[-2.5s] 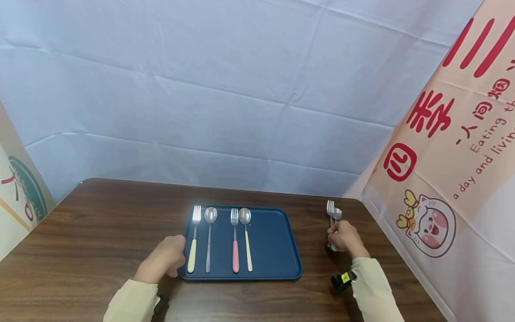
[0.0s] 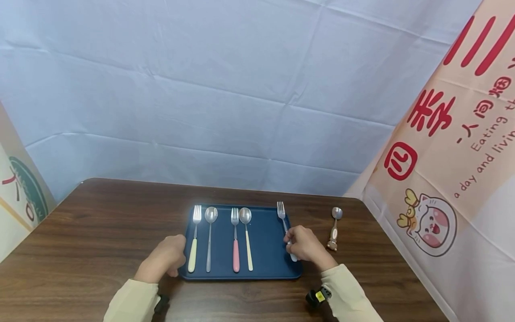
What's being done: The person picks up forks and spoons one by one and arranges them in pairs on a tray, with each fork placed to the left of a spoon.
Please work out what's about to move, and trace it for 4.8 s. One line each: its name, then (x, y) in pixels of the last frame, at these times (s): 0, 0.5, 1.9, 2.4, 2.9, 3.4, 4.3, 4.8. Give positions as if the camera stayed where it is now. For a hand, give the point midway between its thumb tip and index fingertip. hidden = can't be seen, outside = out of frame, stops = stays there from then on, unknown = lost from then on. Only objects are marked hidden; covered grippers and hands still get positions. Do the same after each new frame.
fork with light blue handle: (286, 232) (277, 237) (268, 239) stops
right hand: (292, 245) (283, 250) (272, 256) (273, 255) (271, 253) (271, 252) (273, 259) (276, 255)

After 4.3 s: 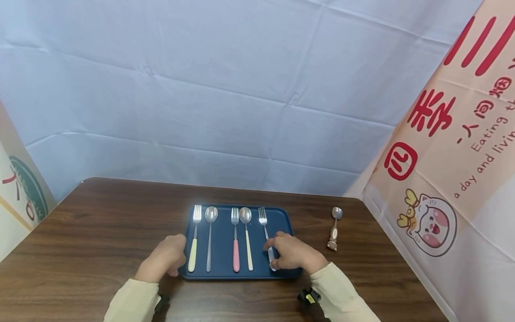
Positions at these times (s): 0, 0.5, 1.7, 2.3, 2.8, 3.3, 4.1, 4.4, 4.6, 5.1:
right hand: (273, 258) (276, 255) (300, 243) (310, 240) (319, 235) (327, 233) (332, 235) stops

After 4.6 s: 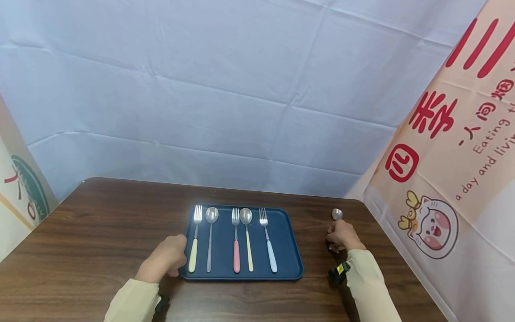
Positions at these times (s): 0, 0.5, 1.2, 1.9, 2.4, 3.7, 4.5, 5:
metal spoon with ornate handle: (336, 230) (336, 231) (339, 229) (334, 228) (322, 229) (300, 235) (285, 238) (282, 239)
right hand: (336, 236) (335, 236) (338, 234) (333, 233) (321, 235) (299, 245) (286, 249) (282, 251)

